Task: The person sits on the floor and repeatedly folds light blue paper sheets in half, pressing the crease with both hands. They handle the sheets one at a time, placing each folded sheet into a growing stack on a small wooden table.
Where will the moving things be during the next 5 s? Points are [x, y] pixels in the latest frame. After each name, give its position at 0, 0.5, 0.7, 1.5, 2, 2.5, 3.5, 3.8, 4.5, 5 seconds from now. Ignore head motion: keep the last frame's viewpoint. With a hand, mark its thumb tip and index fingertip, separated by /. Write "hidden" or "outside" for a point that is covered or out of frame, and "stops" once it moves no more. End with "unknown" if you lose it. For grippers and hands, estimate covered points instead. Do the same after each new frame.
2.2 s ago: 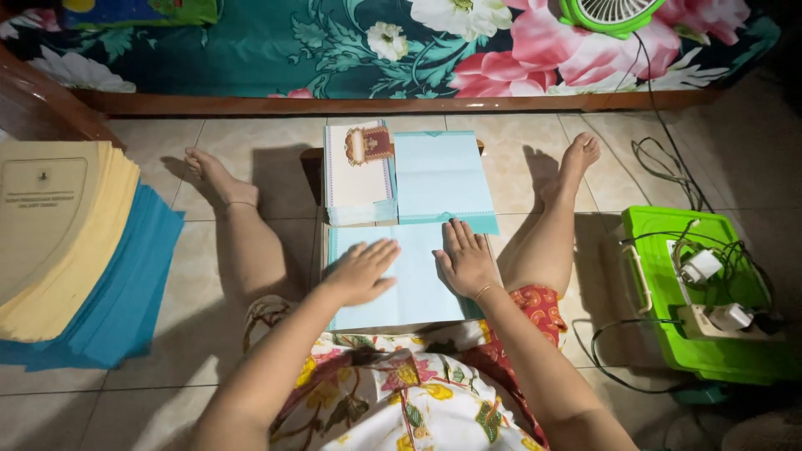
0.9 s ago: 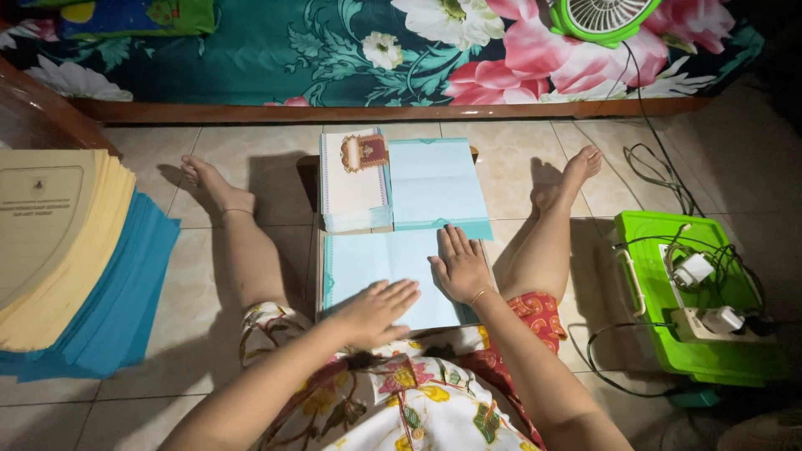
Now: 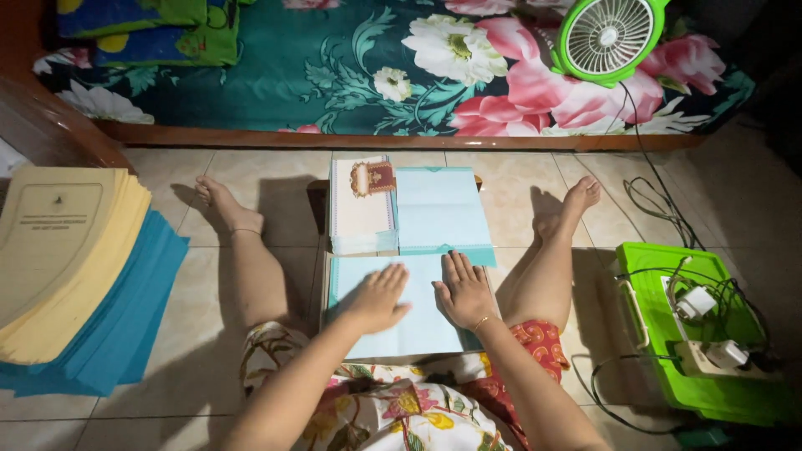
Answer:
left hand: [409, 307]/[406, 272] [417, 352]/[417, 314] [415, 321]/[410, 288] [399, 312]/[390, 278] [377, 287]/[361, 261] [412, 319]/[400, 283] [412, 317]/[396, 282] [410, 318]/[395, 283] [410, 319]/[395, 284] [416, 286]/[394, 259]
right hand: [437, 282]/[448, 256] [437, 283]/[448, 254] [437, 282]/[447, 255] [437, 282]/[448, 257] [438, 296]/[447, 269] [447, 324]/[455, 289] [429, 341]/[456, 305] [418, 274]/[445, 251] stops

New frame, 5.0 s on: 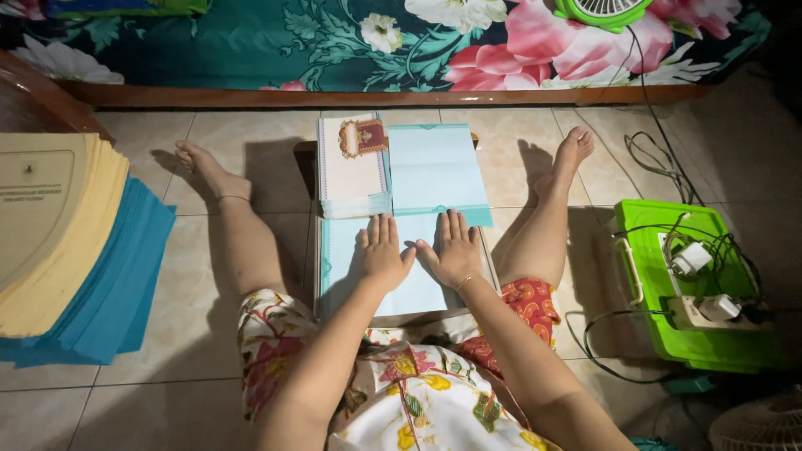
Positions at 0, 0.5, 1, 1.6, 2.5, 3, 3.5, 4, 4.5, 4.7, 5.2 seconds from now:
left hand: [414, 248]/[391, 221] [419, 271]/[391, 241] [414, 285]/[395, 252] [415, 270]/[402, 242] [372, 259]/[361, 233] [371, 255]/[363, 230] [432, 266]/[422, 237] [368, 261]/[353, 236] [369, 259]/[354, 235] [371, 260]/[357, 235] [386, 257]/[371, 230]
right hand: [417, 240]/[445, 215] [417, 240]/[444, 216] [420, 241]/[446, 216] [420, 242]/[446, 218] [422, 248]/[440, 219] [415, 254]/[422, 225] [442, 250]/[453, 227] [437, 251]/[453, 227] [412, 254]/[421, 225] [434, 250]/[445, 226] [435, 250]/[446, 225]

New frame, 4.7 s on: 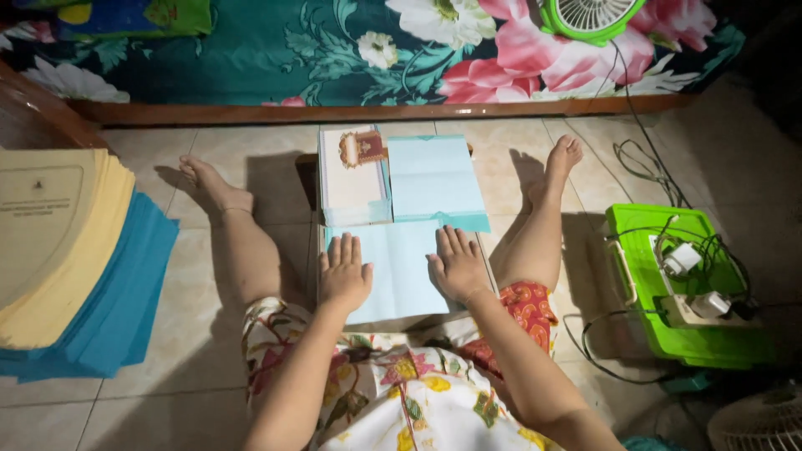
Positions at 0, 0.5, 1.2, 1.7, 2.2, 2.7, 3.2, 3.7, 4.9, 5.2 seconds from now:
light blue invitation sheet with teal edges: [400, 271] [401, 269] [401, 280] [432, 270] [453, 184] [429, 179] [428, 171] [439, 179] stops
light blue invitation sheet with ornate cream cover: [353, 168] [353, 168] [353, 168] [353, 168] [353, 168] [353, 168] [353, 168] [359, 176] [395, 249] [398, 245]
left hand: [370, 264]/[355, 240] [384, 260]/[369, 235] [383, 281]/[343, 250] [379, 256]/[368, 225] [403, 247]/[394, 222] [421, 255]/[410, 225] [419, 253]/[407, 222] [328, 217]/[310, 218] [399, 246]/[356, 252] [396, 251]/[371, 247]
right hand: [431, 253]/[441, 230] [431, 253]/[441, 230] [431, 268]/[434, 234] [414, 235]/[413, 216] [491, 166]/[486, 168] [463, 163]/[471, 164] [449, 154]/[462, 149] [381, 183]/[393, 183] [423, 252]/[428, 248] [420, 247]/[421, 248]

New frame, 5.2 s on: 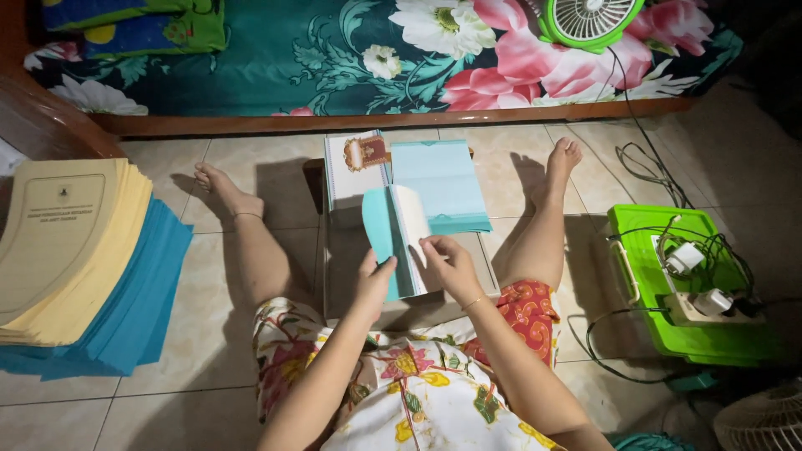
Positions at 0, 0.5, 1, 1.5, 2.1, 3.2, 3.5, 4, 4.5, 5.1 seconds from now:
light blue invitation sheet with ornate cream cover: [401, 242] [414, 243] [405, 266] stops
left hand: [400, 249]/[376, 245] [365, 265]/[348, 255] [349, 287]/[328, 255] [406, 281]/[378, 252] [389, 275]/[376, 252] stops
right hand: [422, 245]/[424, 246] [491, 242]/[497, 244] [471, 274]/[481, 257] [440, 282]/[430, 268] [406, 265]/[411, 242] [402, 266]/[408, 242] [414, 254]/[420, 229] [395, 265]/[394, 241] [426, 240]/[438, 219] [433, 252]/[447, 232]

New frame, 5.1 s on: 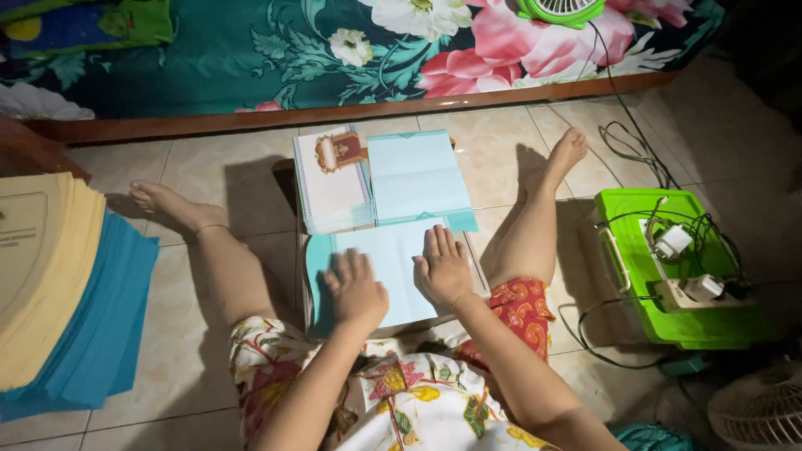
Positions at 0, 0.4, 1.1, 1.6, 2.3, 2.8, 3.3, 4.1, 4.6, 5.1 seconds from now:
left hand: [380, 283]/[363, 255] [357, 256]/[338, 233] [367, 261]/[341, 237] [364, 264]/[336, 241] [405, 292]/[385, 262] [371, 260]/[343, 240] [369, 306]/[337, 277] [377, 276]/[353, 249] stops
right hand: [418, 254]/[432, 231] [418, 255]/[432, 231] [418, 255]/[431, 231] [418, 256]/[431, 232] [418, 255]/[432, 231] [417, 255]/[431, 231] [417, 255]/[429, 231] [385, 277]/[393, 248] [396, 302]/[402, 267] [389, 287]/[400, 255]

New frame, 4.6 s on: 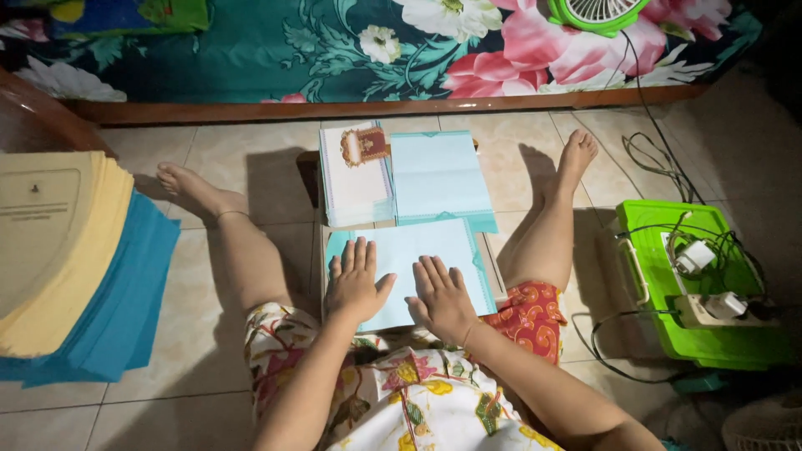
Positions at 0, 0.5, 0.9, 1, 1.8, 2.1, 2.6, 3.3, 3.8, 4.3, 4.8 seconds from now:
left hand: [394, 272]/[371, 245] [394, 271]/[371, 242] [395, 271]/[371, 243] [394, 271]/[371, 243] [393, 270]/[369, 242] [392, 257]/[361, 237] [376, 321]/[358, 282] [397, 253]/[370, 231] [366, 255]/[325, 241] [424, 276]/[404, 245] [365, 264]/[328, 249]
right hand: [411, 298]/[419, 263] [405, 282]/[416, 252] [398, 247]/[413, 223] [397, 251]/[413, 227] [442, 251]/[454, 228] stops

